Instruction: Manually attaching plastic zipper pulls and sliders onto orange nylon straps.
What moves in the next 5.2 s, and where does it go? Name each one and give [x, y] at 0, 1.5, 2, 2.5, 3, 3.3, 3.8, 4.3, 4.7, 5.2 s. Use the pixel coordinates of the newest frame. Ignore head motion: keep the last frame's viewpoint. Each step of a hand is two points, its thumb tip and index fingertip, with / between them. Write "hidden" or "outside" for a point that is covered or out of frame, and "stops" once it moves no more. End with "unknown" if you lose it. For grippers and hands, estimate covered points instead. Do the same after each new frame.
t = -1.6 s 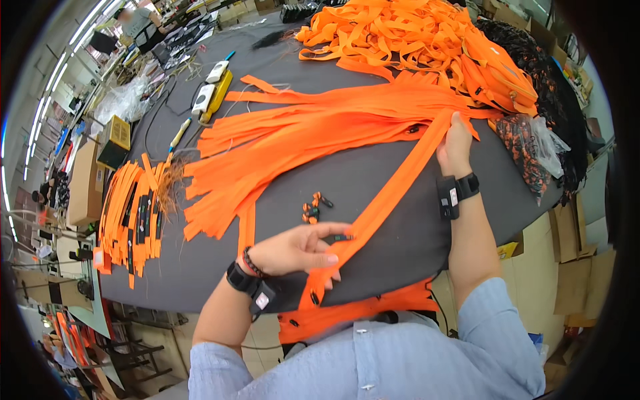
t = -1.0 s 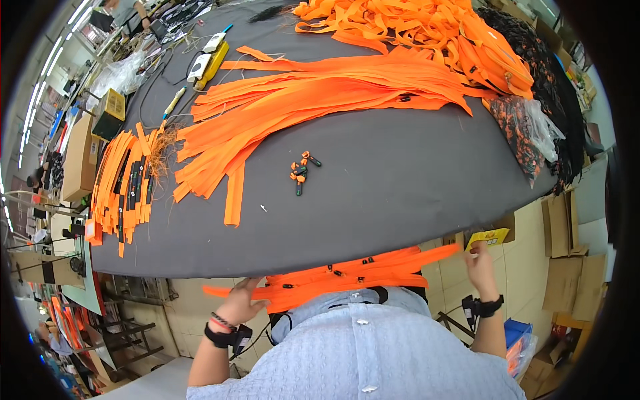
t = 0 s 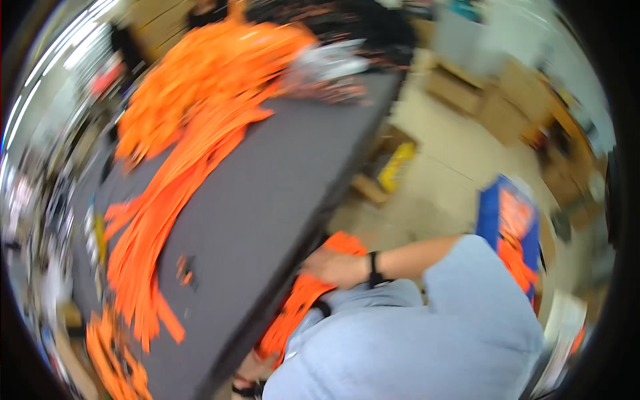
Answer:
bundle of orange zipper straps with black pulls: [308, 285] [557, 222] [519, 255] [527, 252] [525, 290] hidden hidden hidden hidden hidden
orange zipper strap: hidden hidden hidden hidden hidden hidden [183, 197] [127, 230] [123, 249] [228, 311]
left hand: [277, 349]/[259, 325] [290, 309]/[294, 302] [291, 312]/[294, 304] [291, 326]/[295, 316] [259, 365]/[259, 349] [204, 356]/[201, 346] [193, 297]/[194, 287] [133, 263]/[130, 253] [132, 332]/[130, 319] [237, 382]/[241, 375]
right hand: [328, 282]/[304, 270] [560, 225]/[559, 215] [500, 259]/[498, 252] [505, 247]/[508, 233] [279, 171]/[276, 165] [219, 192]/[218, 187] [227, 182]/[226, 172] [227, 192]/[218, 181] [228, 174]/[215, 171] [358, 223]/[351, 218]

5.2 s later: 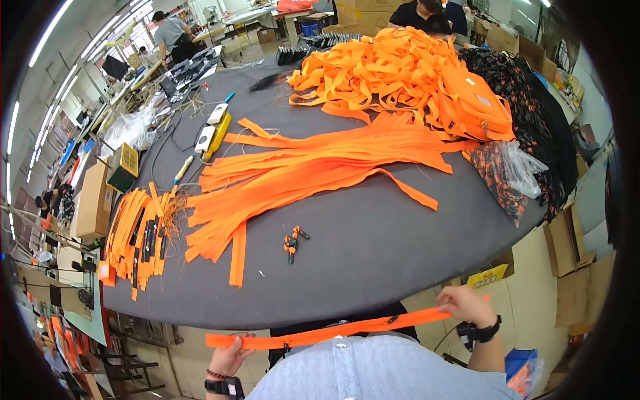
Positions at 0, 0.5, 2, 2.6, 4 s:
orange zipper strap: [342, 330] [327, 320] stops
orange zipper strap: hidden hidden [316, 333] [283, 287] [281, 283]
left hand: [235, 338]/[243, 335] [232, 339]/[239, 336] [189, 344]/[189, 320] [295, 229]/[299, 226] [287, 227]/[290, 225]
right hand: [442, 309]/[441, 301] [432, 295]/[433, 291] [418, 233]/[404, 237] [302, 227]/[303, 227] [308, 222]/[301, 220]

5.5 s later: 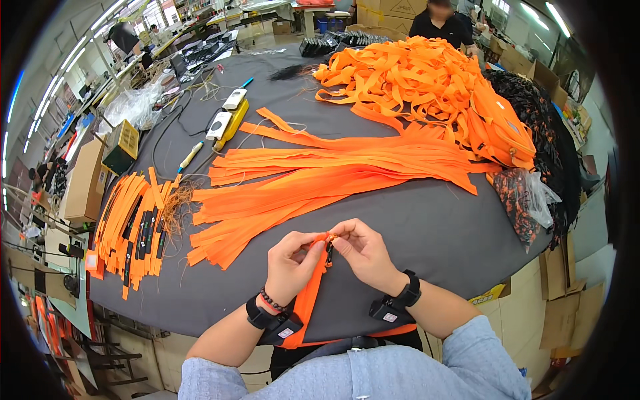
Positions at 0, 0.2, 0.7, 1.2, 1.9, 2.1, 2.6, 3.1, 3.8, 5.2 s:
orange zipper strap: [305, 300] [306, 300] [306, 303] [307, 299] [330, 301] [336, 303] [333, 304] [326, 305] stops
orange zipper slider with black pull: [329, 246] [330, 245] [328, 248] [325, 246] [310, 246] [322, 254] [326, 259] stops
left hand: [323, 246]/[323, 235] [324, 248]/[325, 237] [321, 248]/[324, 239] [313, 242]/[323, 239] [299, 241]/[310, 239] [308, 248]/[319, 245] [316, 254]/[325, 249] [322, 256]/[329, 249] stops
right hand: [336, 243]/[332, 235] [335, 242]/[332, 235] [335, 247]/[332, 239] [335, 242]/[329, 239] [359, 224]/[350, 225] [338, 250]/[332, 248] [336, 258]/[335, 259] [338, 258]/[333, 243] [337, 253]/[330, 247] [340, 250]/[336, 245]

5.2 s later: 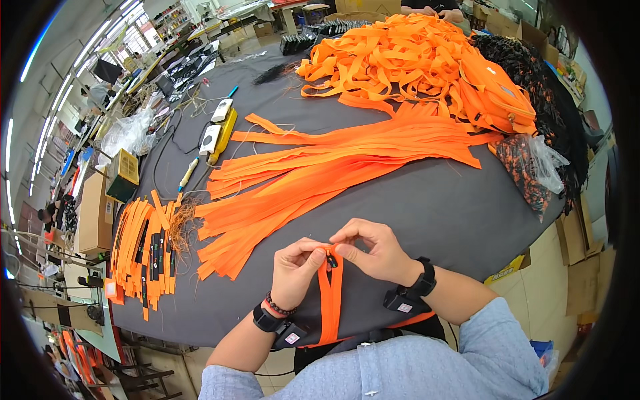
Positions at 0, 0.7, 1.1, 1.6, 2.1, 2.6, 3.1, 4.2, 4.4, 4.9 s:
orange zipper strap: [330, 305] [364, 273] [316, 335] [248, 319] [307, 307] [329, 306] [329, 309] [305, 297] [305, 294] [313, 300]
orange zipper slider with black pull: [331, 259] [354, 307] [312, 319] [184, 342] [270, 352] hidden hidden hidden hidden hidden
orange zipper slider with black pull: hidden hidden hidden hidden hidden hidden hidden [325, 273] [327, 257] [332, 242]
left hand: [323, 252]/[328, 249] [354, 301]/[340, 302] [290, 318]/[292, 292] [178, 348]/[169, 337] [256, 348]/[265, 346] [321, 251]/[321, 246] [324, 250]/[326, 256] [296, 230]/[301, 237] [298, 231]/[303, 234] [322, 246]/[324, 234]
right hand: [339, 248]/[335, 243] [413, 164]/[405, 165] [400, 174]/[394, 169] [343, 280]/[328, 280] [338, 248]/[333, 247] [333, 260]/[337, 257] [336, 264]/[339, 260] [339, 272]/[329, 264] [329, 266]/[324, 258] [337, 233]/[327, 233]

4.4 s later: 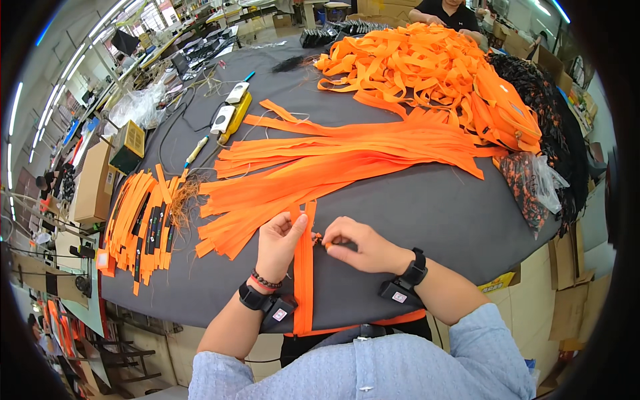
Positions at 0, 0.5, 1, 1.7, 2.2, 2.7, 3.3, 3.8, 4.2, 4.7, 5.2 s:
orange zipper strap: [303, 280] [312, 287] [312, 290] [312, 289] [337, 289] [336, 292] [334, 292] [323, 293] stops
orange zipper slider with black pull: [330, 245] [336, 230] [334, 232] [331, 237] [309, 237] [329, 248] [333, 247] [331, 247] [330, 245] [332, 249] [333, 250]
left hand: [304, 216]/[308, 220] [326, 233]/[329, 223] [329, 237]/[330, 226] [319, 229]/[325, 227] [301, 230]/[309, 226] [315, 235]/[323, 234] [321, 241]/[326, 237] [325, 241]/[334, 233] stops
right hand: [331, 254]/[327, 246] [343, 222]/[332, 221] [340, 227]/[333, 225] [339, 227]/[336, 227] [355, 224]/[348, 226] [339, 246]/[338, 245] [340, 246]/[340, 244] [340, 245]/[337, 232] [341, 242]/[335, 229] [340, 241]/[334, 232] [335, 239]/[331, 236]

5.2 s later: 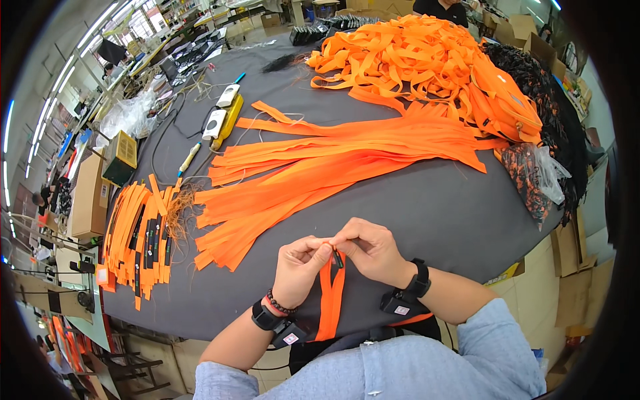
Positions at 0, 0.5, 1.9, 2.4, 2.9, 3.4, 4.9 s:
orange zipper strap: [329, 302] [329, 301] [386, 333] [364, 332] stops
orange zipper slider with black pull: [337, 257] [339, 256] [322, 350] hidden hidden hidden hidden
orange zipper strap: hidden hidden hidden hidden [356, 208] [327, 263] [326, 295]
left hand: [328, 248]/[335, 241] [330, 250]/[334, 244] [293, 357]/[291, 345] [250, 215]/[246, 205] [284, 278]/[283, 280] [232, 372]/[235, 373] [338, 243]/[343, 237]
right hand: [339, 245]/[335, 243] [344, 246]/[343, 241] [490, 288]/[492, 284] [430, 260]/[426, 255] [345, 227]/[327, 229] [394, 177]/[379, 185] [346, 236]/[348, 233]

